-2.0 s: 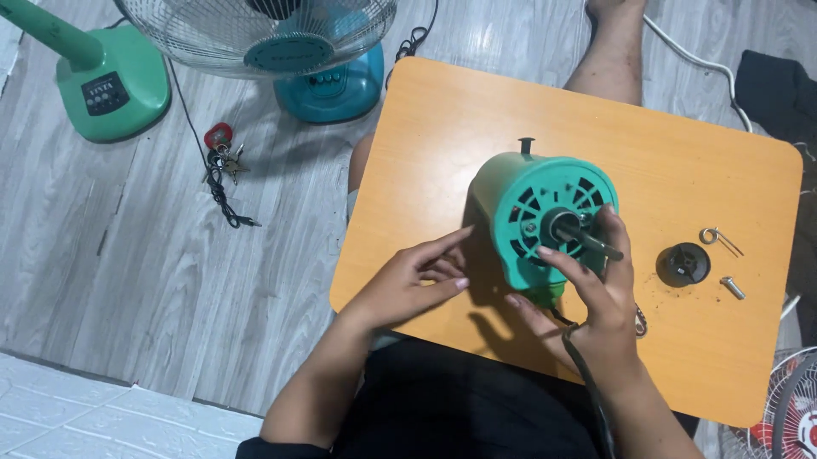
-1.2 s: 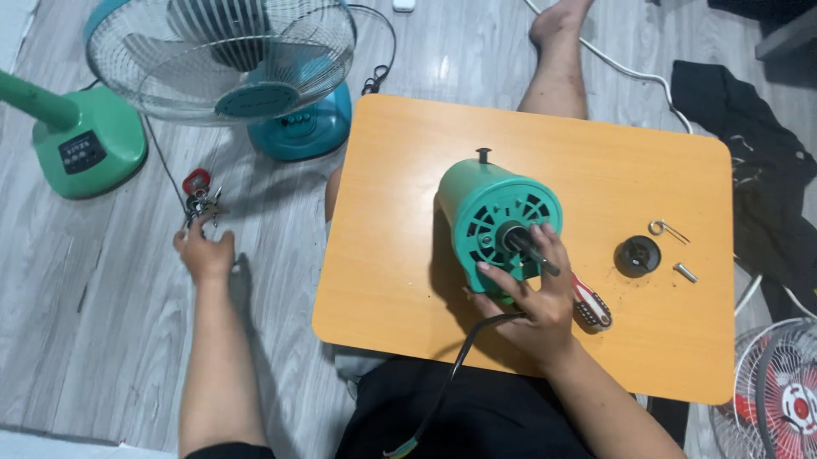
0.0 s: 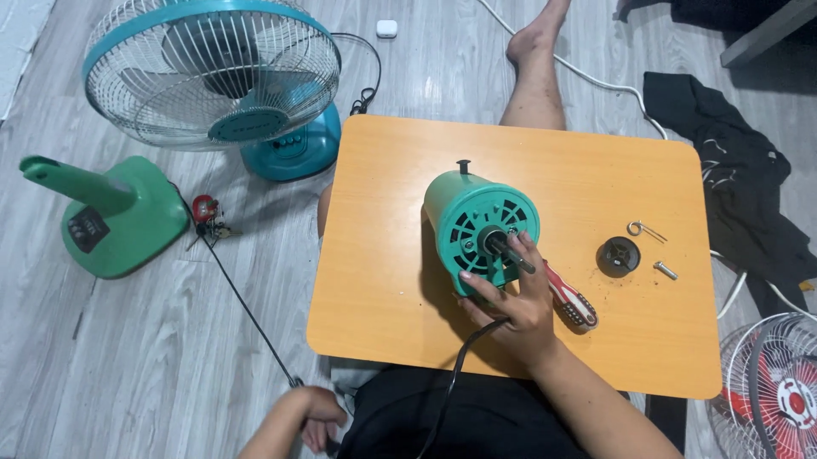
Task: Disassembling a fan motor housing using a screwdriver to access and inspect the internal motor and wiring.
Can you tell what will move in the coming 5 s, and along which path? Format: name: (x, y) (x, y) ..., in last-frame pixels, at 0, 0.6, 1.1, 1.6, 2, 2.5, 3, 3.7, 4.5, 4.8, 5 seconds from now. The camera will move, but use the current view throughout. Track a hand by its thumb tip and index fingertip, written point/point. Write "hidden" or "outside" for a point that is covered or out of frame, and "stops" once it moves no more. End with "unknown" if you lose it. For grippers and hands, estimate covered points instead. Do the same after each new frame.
green fan motor housing: (483, 232) (483, 238) (481, 234) (482, 234) (481, 231) (490, 234) (488, 236) (488, 236) (490, 229) (488, 225) (481, 212)
green fan base with stand: (124, 214) (127, 237) (154, 289) (180, 318) (183, 319) (189, 323) (207, 324) (220, 329) (225, 328) (226, 328) (283, 315)
thin black power cord: (274, 357) (270, 363) (263, 363) (339, 373) stops
black motor cable with colored wires: (457, 367) (457, 367) (457, 367) (457, 367) (457, 367) (457, 367) (457, 367) (457, 367) (457, 367) (598, 380) (589, 381)
left hand: (341, 428)/(327, 443) (251, 307)/(233, 319) (295, 402)/(297, 407) (180, 332)/(154, 337) (145, 361)/(88, 365) (170, 335)/(117, 342) (192, 329)/(154, 333) (202, 333)/(181, 319) unknown
right hand: (463, 297)/(465, 275) (464, 299)/(464, 281) (463, 299)/(464, 278) (463, 298)/(466, 279) (464, 297)/(465, 278) (472, 306)/(473, 283) (507, 393)/(506, 381) (566, 344)/(555, 302) (469, 299)/(503, 223) (464, 289)/(464, 260) (476, 291)/(472, 247)

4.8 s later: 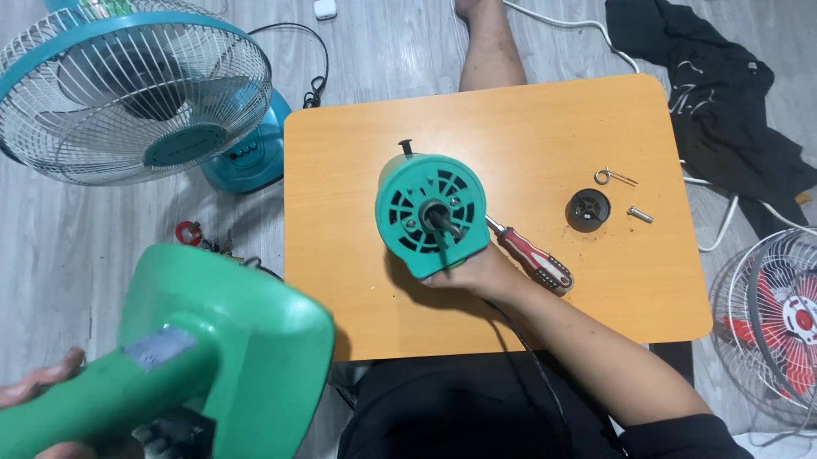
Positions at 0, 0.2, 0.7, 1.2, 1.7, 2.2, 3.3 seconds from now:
green fan motor housing: (431, 212) (427, 198) (502, 147) (702, 93) (763, 72) (757, 56) outside
green fan base with stand: (214, 354) (245, 339) (177, 303) (352, 303) (418, 275) (425, 279) (425, 279)
black motor cable with colored wires: (536, 363) (538, 361) (564, 346) (631, 364) (662, 367) (651, 383) (547, 354)
left hand: (40, 408)/outside (138, 385)/(76, 340) (109, 354)/(53, 330) (277, 278)/(171, 260) (423, 284)/(314, 243) (440, 364)/(386, 357) (291, 331)/(301, 316)
right hand: (426, 279)/(422, 249) (443, 277)/(432, 233) (516, 241)/(485, 195) (648, 229)/(650, 137) (757, 203)/(747, 98) (768, 181)/(748, 77) outside

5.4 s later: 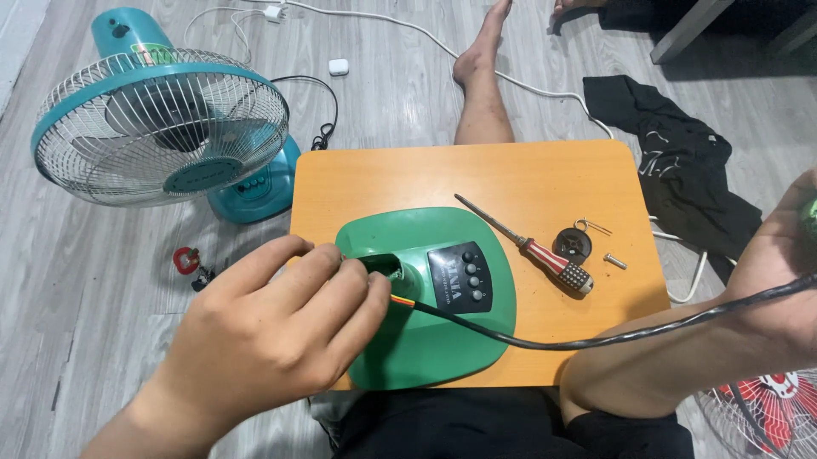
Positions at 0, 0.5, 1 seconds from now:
black motor cable with colored wires: (587, 343) (580, 367) (583, 368)
left hand: (357, 288)/(372, 272) (352, 292)/(371, 260) (371, 266)/(377, 266)

